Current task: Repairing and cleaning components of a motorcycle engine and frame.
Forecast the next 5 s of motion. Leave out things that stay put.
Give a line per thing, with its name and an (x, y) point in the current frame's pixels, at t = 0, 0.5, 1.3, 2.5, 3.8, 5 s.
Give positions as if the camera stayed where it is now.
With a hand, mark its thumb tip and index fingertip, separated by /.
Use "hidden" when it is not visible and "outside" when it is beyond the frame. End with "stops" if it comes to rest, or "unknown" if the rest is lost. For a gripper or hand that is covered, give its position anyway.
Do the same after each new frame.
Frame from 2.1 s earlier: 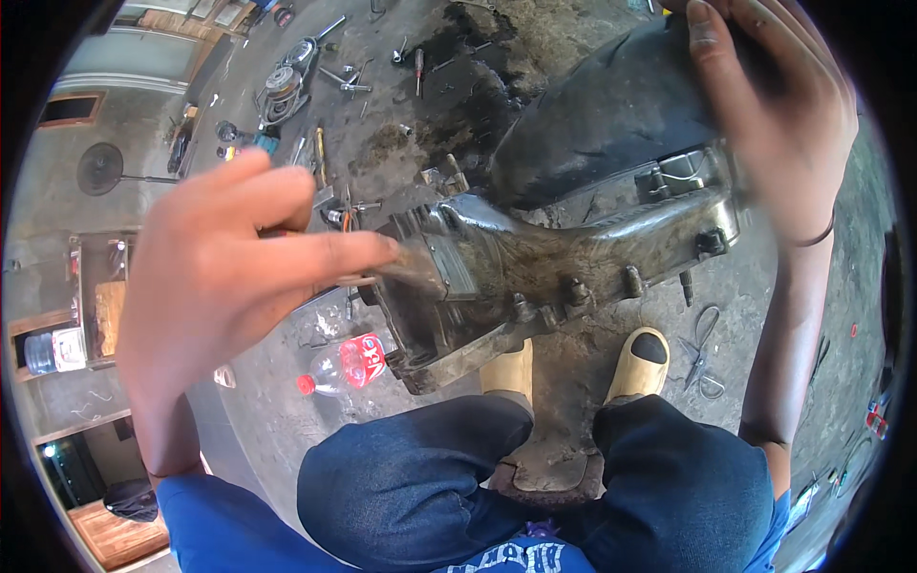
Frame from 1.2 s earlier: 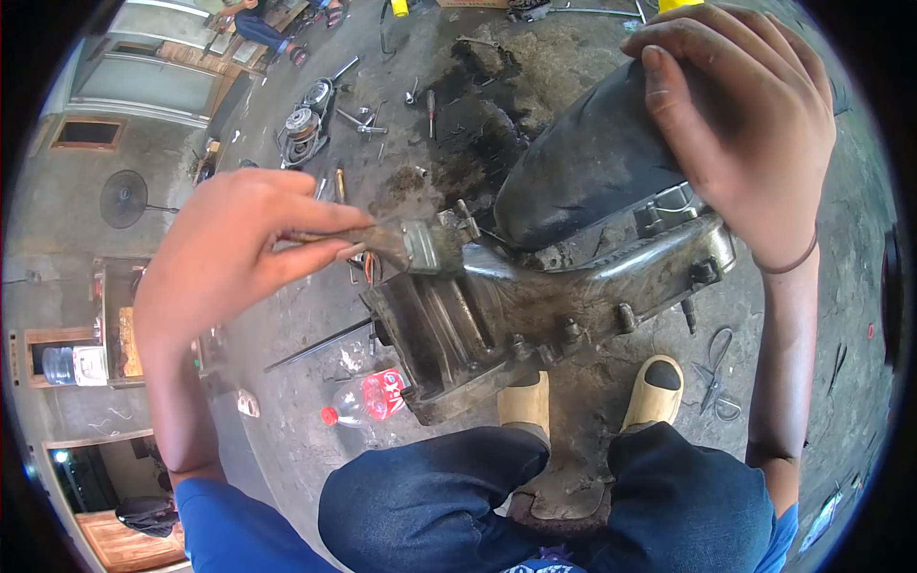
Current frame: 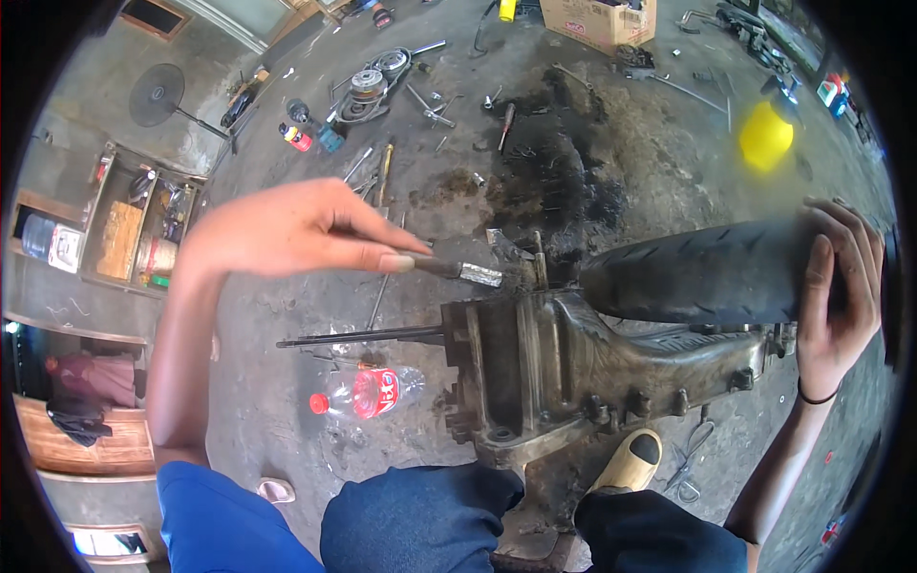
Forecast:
flat paintbrush with red-tipped handle: (441, 266) (403, 279) (439, 252) (457, 348) (422, 357) (433, 370)
scooter engine casing with rear wheel: (630, 337) (624, 337) (622, 335) (658, 341) (679, 365) (674, 355)
left hand: (400, 266)/(418, 260) (368, 272)/(380, 269) (382, 302)/(414, 279) (391, 376)/(425, 349) (378, 345)/(380, 307) (380, 357)/(362, 333)
right hand: (815, 238)/(804, 216) (830, 236)/(814, 212) (828, 235)/(811, 205) (794, 216)/(796, 202) (779, 200)/(773, 203) (775, 176)/(774, 181)

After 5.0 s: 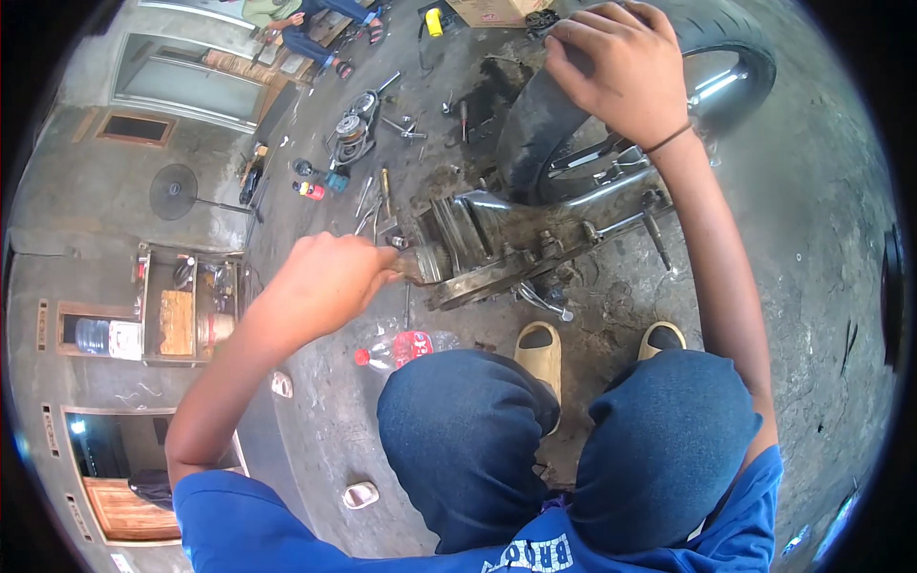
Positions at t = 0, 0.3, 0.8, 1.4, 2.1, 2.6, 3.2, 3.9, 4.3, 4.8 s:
flat paintbrush with red-tipped handle: (413, 265) (406, 240) (409, 249) (417, 227) (403, 225) (413, 183) (430, 199) (474, 76) (425, 75) (498, 118)
scooter engine casing with rear wheel: (576, 198) (581, 192) (565, 190) (558, 189) (558, 183) (559, 180) (561, 188) (514, 228) (561, 235) (586, 238)
left hand: (374, 258)/(364, 251) (372, 229)/(361, 227) (375, 236)/(370, 234) (389, 250)/(373, 250) (373, 216)/(362, 213) (376, 200)/(371, 196) (399, 215)/(393, 204) (441, 152)/(475, 127) outside outside/(642, 54)

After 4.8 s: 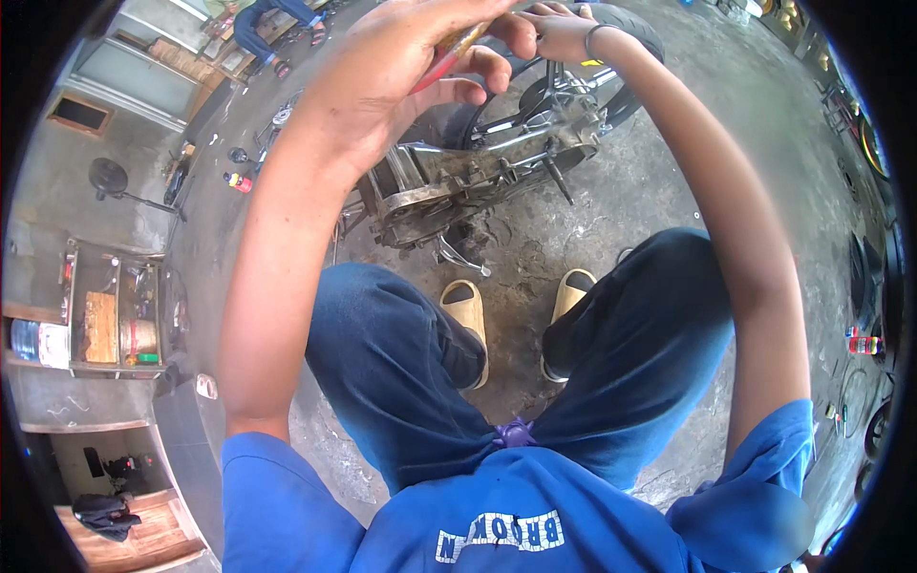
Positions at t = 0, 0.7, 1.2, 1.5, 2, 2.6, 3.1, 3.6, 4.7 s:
flat paintbrush with red-tipped handle: (466, 40) outside (467, 59) (410, 79) (426, 76) outside hidden hidden hidden
scooter engine casing with rear wheel: (502, 143) (504, 136) (485, 134) (485, 134) (485, 134) (485, 134) (496, 143) (492, 147) (483, 146)
left hand: outside/(528, 18) outside/(576, 11) (476, 29)/(509, 35) (418, 32)/(440, 32) (431, 29)/(453, 24) (543, 59)/(495, 0) (521, 83)/(515, 34) (508, 94)/(501, 45) (476, 70)/(470, 25)
right hand: (516, 51)/(510, 36) (534, 64)/(543, 59) (542, 37)/(544, 34) (530, 7)/(519, 11) (424, 62)/(414, 55) outside outside/(575, 1) (539, 8)/(544, 9) outside

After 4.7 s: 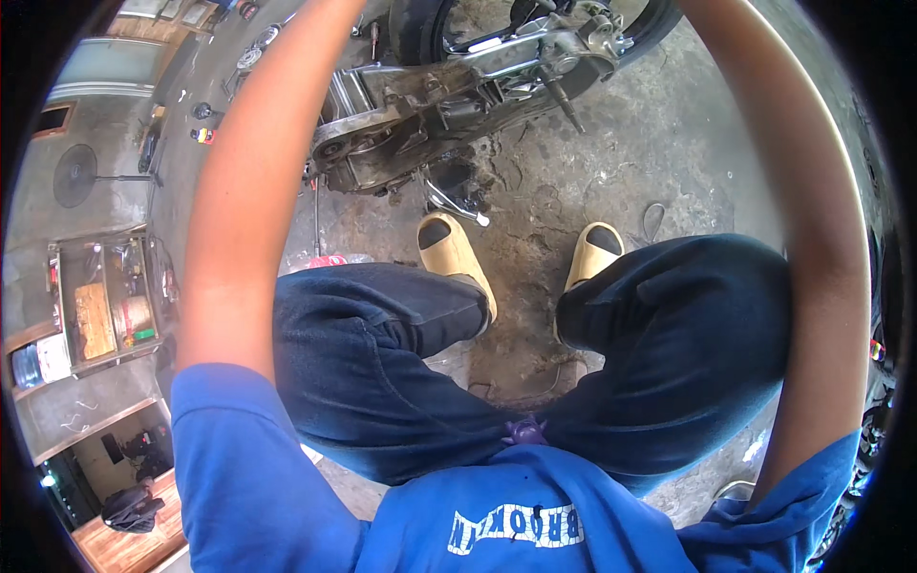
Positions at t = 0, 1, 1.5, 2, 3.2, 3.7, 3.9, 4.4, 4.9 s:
flat paintbrush with red-tipped handle: hidden hidden hidden hidden (456, 18) (464, 16) (469, 18) (481, 26) (485, 47)
scooter engine casing with rear wheel: (480, 57) (488, 58) (464, 51) (516, 30) (459, 34) (391, 57) (396, 55) (407, 51) (405, 47)

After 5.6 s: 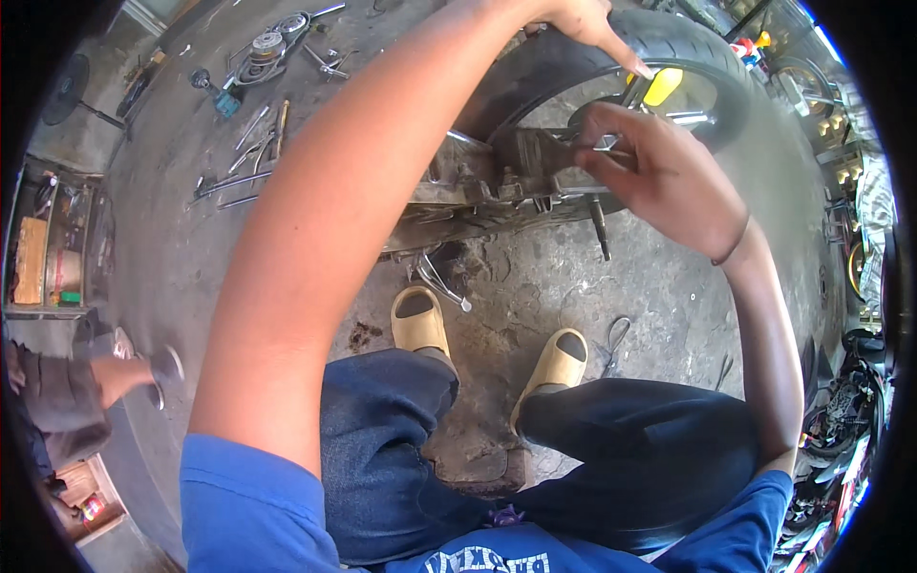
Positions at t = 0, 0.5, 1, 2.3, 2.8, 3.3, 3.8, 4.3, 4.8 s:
flat paintbrush with red-tipped handle: (559, 150) (555, 139) (548, 137) (624, 152) (647, 135) (631, 148) (614, 173) (625, 145) (619, 168)
scooter engine casing with rear wheel: (523, 155) (514, 163) (515, 161) (516, 156) (545, 155) (540, 157) (529, 160) (529, 153) (534, 153)
left hand: (644, 75)/(608, 45) (638, 64)/(604, 26) (647, 74)/(611, 28) (644, 71)/(606, 21) (651, 72)/(622, 67) (645, 77)/(604, 46) stops
right hand: (599, 155)/(597, 151) (588, 144)/(583, 142) (622, 157)/(620, 159) (645, 148)/(638, 149) (666, 139)/(664, 134) (668, 143)/(665, 139) (661, 158)/(658, 151) (654, 153)/(647, 146) (651, 174)/(640, 166)

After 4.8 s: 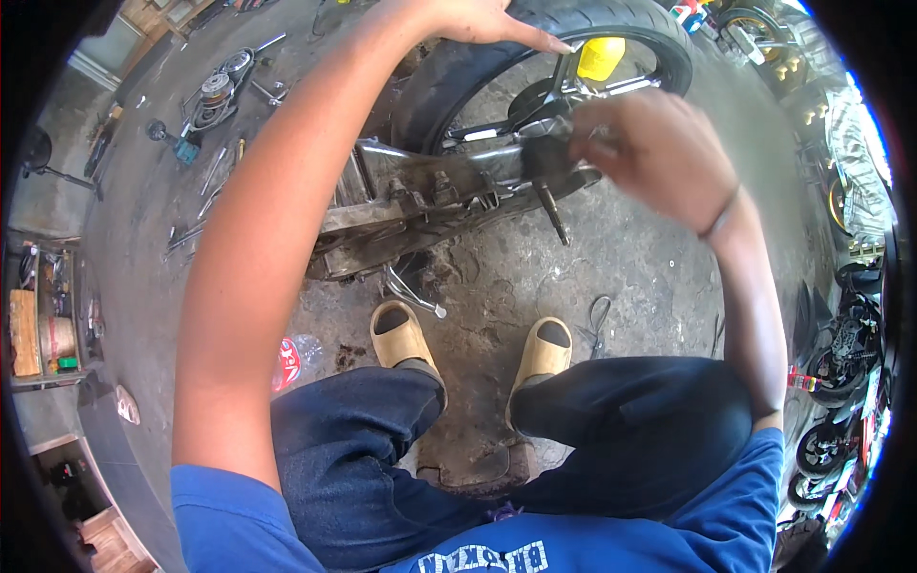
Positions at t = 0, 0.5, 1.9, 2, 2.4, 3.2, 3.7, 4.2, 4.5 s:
flat paintbrush with red-tipped handle: (556, 156) (554, 178) (560, 214) (524, 221) (545, 215) (538, 226) (525, 224) (547, 211) (554, 201)
left hand: (567, 62)/(529, 28) (557, 53)/(532, 29) (572, 52)/(516, 6) (572, 52)/(514, 6) (575, 47)/(517, 4) (576, 54)/(509, 8) (558, 47)/outside (554, 51)/(512, 5) (562, 48)/(517, 3)
right hand: (590, 155)/(578, 150) (593, 157)/(589, 154) (572, 248)/(576, 226) (558, 254)/(559, 232) (550, 254)/(550, 240) (540, 262)/(541, 247) (544, 256)/(548, 247) (548, 242)/(554, 237) (555, 242)/(560, 237)

